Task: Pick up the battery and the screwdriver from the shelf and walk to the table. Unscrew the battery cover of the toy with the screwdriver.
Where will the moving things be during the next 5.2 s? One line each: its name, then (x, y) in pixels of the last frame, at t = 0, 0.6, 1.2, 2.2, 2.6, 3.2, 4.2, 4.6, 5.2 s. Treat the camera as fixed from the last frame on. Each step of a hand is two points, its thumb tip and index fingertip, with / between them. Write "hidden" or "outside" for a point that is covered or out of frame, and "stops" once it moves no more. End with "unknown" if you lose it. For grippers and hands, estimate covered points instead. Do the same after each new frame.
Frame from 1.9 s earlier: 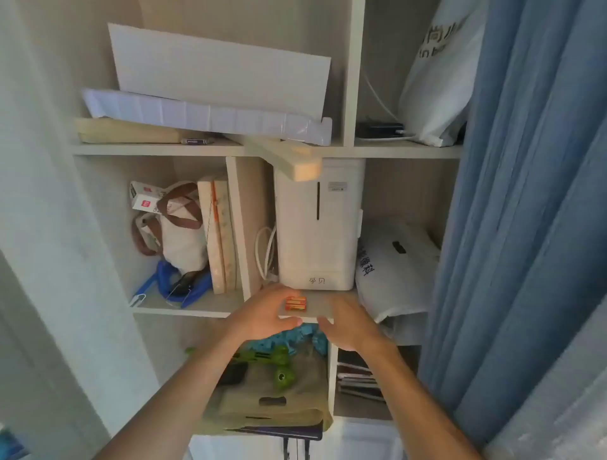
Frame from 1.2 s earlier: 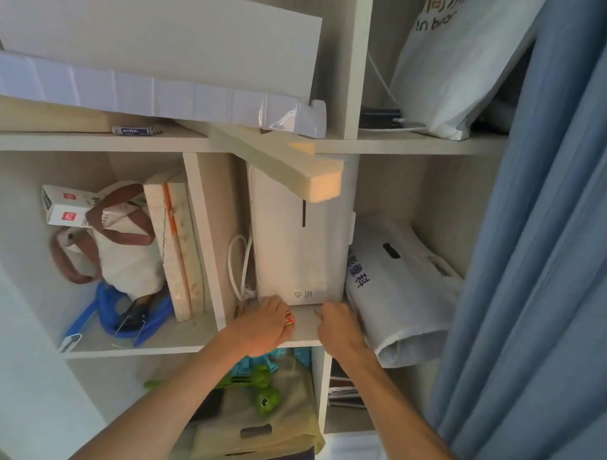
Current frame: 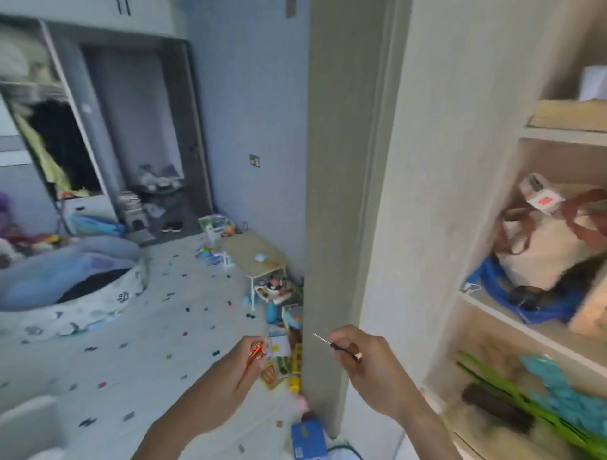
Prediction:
small black screwdriver: (338, 347) (177, 256) (168, 201) (239, 187) (250, 208) (255, 260) (252, 264) (254, 256) (255, 252)
left hand: (264, 355)/(269, 346) (118, 272)/(119, 271) (132, 201)/(130, 203) (227, 180)/(229, 180) (242, 202)/(245, 202) (247, 262)/(249, 263) (246, 265)/(251, 263) (249, 254)/(256, 251) (253, 258)/(259, 253)
right hand: (346, 355)/(331, 353) (181, 261)/(177, 260) (169, 202)/(166, 201) (239, 189)/(239, 187) (249, 209)/(250, 209) (255, 262)/(255, 261) (252, 266)/(252, 265) (255, 257)/(255, 256) (257, 253)/(256, 252)

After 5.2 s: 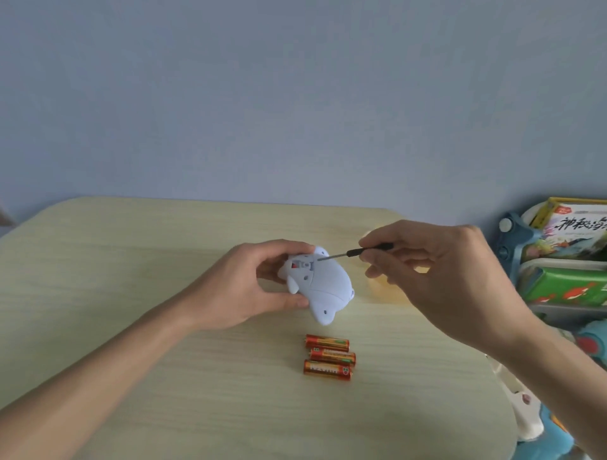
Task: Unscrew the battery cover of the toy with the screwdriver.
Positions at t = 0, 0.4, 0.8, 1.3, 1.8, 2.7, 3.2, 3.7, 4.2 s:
small black screwdriver: (355, 252) (349, 263) (354, 265) (357, 261) (357, 263) (359, 276) (417, 362) stops
left hand: (302, 301)/(311, 249) (303, 303)/(317, 249) (310, 308)/(329, 249) (315, 301)/(338, 251) (314, 298)/(339, 253) (309, 301)/(329, 251) (296, 301)/(309, 252) (294, 296)/(307, 249) (293, 292)/(312, 249)
right hand: (372, 255)/(366, 252) (370, 266)/(358, 261) (362, 252)/(378, 266) (389, 260)/(374, 264) (377, 267)/(374, 266) (375, 264)/(384, 291) (433, 372)/(433, 374) (430, 352)/(423, 337) (328, 295)/(294, 259)

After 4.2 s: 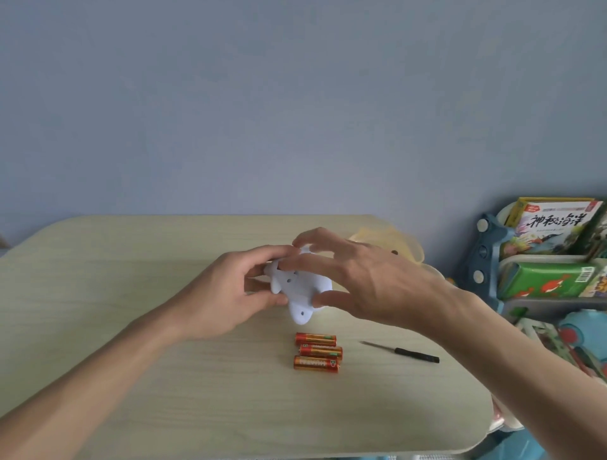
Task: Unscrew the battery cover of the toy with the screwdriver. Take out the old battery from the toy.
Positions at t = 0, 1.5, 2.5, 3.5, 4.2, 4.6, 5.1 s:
pale blue animal toy: (300, 285) (252, 272) (262, 265) (336, 297) (336, 299) (375, 274) (482, 284)
pale blue battery cover: (314, 278) (318, 261) (322, 296) stops
dark purple battery: hidden (261, 259) (267, 247) (329, 278) (336, 267) (354, 205) (378, 278)
dark purple battery: hidden (258, 265) (267, 260) (335, 291) (338, 289) (373, 269) (481, 279)
dark purple battery: hidden (257, 273) (261, 272) (333, 305) (331, 304) (372, 281) (481, 288)
left hand: (282, 294)/(298, 252) (232, 281)/(240, 243) (230, 288)/(238, 236) (352, 325)/(359, 277) (333, 268)/(327, 264) (352, 221)/(359, 209) (385, 282)/(387, 274)
right hand: (314, 294)/(281, 261) (312, 279)/(300, 244) (287, 294)/(292, 229) (361, 295)/(341, 258) (359, 294)/(347, 259) (408, 277)/(393, 238) (522, 289)/(497, 250)

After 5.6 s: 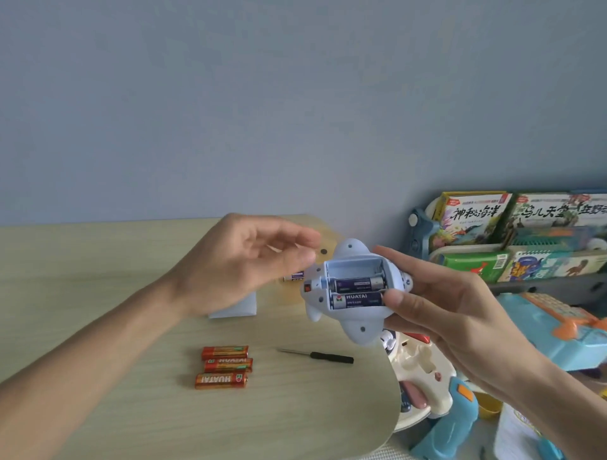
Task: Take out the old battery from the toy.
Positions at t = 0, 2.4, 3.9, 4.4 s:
pale blue animal toy: (356, 288) (246, 322) (213, 271) (266, 294)
dark purple battery: (358, 284) (257, 314) (290, 274) hidden
dark purple battery: (358, 300) (251, 333) (216, 278) (267, 305)
left hand: (312, 262)/(317, 241) (243, 351)/(269, 266) (204, 298)/(216, 230) (258, 326)/(267, 246)
right hand: (394, 302)/(371, 257) (242, 356)/(237, 321) (273, 285)/(265, 240) (296, 332)/(278, 256)

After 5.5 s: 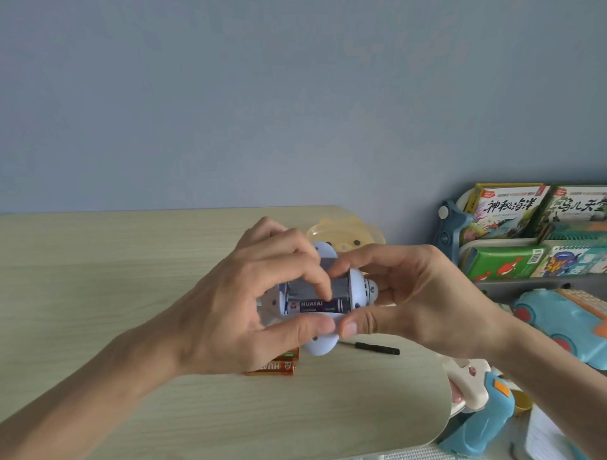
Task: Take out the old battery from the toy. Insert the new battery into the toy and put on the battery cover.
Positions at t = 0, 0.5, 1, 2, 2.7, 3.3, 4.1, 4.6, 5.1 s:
orange battery: (272, 341) (272, 341) (272, 341) (272, 341) (270, 339) (228, 306) (319, 293) (322, 288) (319, 298)
pale blue animal toy: (319, 296) (324, 299) (318, 313) (433, 312) (374, 323) (347, 323) (322, 313) (324, 311) (319, 319)
dark purple battery: (314, 305) (306, 308) (308, 317) (343, 276) hidden hidden hidden hidden hidden
left hand: (331, 320)/(323, 301) (329, 311)/(344, 295) (322, 321)/(330, 312) (350, 282)/(354, 275) (265, 330)/(272, 332) (223, 316)/(230, 307) (316, 299)/(307, 288) (305, 299)/(301, 265) (303, 304)/(300, 287)
right hand: (339, 322)/(328, 273) (346, 321)/(327, 271) (340, 331)/(322, 283) (478, 340)/(436, 291) (410, 361)/(382, 298) (382, 364)/(354, 263) (351, 353)/(337, 269) (359, 353)/(342, 265) (355, 366)/(335, 277)

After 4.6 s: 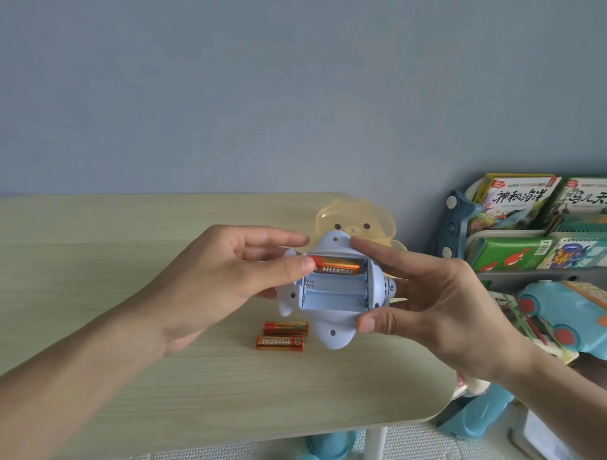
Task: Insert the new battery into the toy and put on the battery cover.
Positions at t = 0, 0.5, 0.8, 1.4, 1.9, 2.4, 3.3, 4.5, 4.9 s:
orange battery: (334, 266) (331, 275) (361, 236) (361, 248) (351, 255) (331, 264) (337, 272) (343, 262) (338, 257)
orange battery: (285, 328) (285, 328) (285, 328) (295, 321) (310, 227) (347, 278) (339, 286) (340, 276) (341, 271)
orange battery: (280, 343) (280, 343) (280, 343) (280, 343) (280, 343) (280, 343) (280, 343) (309, 253) (335, 285)
pale blue animal toy: (335, 288) (330, 296) (358, 254) (359, 265) (352, 273) (338, 291) (337, 293) (340, 281) (338, 278)
left hand: (317, 275)/(312, 245) (314, 282)/(311, 267) (300, 252)/(294, 239) (305, 320)/(307, 311) (316, 233)/(310, 215) (357, 296)/(356, 264) (326, 284)/(315, 297) (302, 260)/(296, 244) (327, 293)/(322, 273)
right hand: (368, 328)/(353, 246) (364, 341)/(346, 257) (388, 289)/(380, 216) (391, 300)/(380, 229) (381, 304)/(369, 234) (362, 316)/(347, 246) (364, 315)/(343, 255) (376, 299)/(356, 241) (376, 298)/(355, 239)

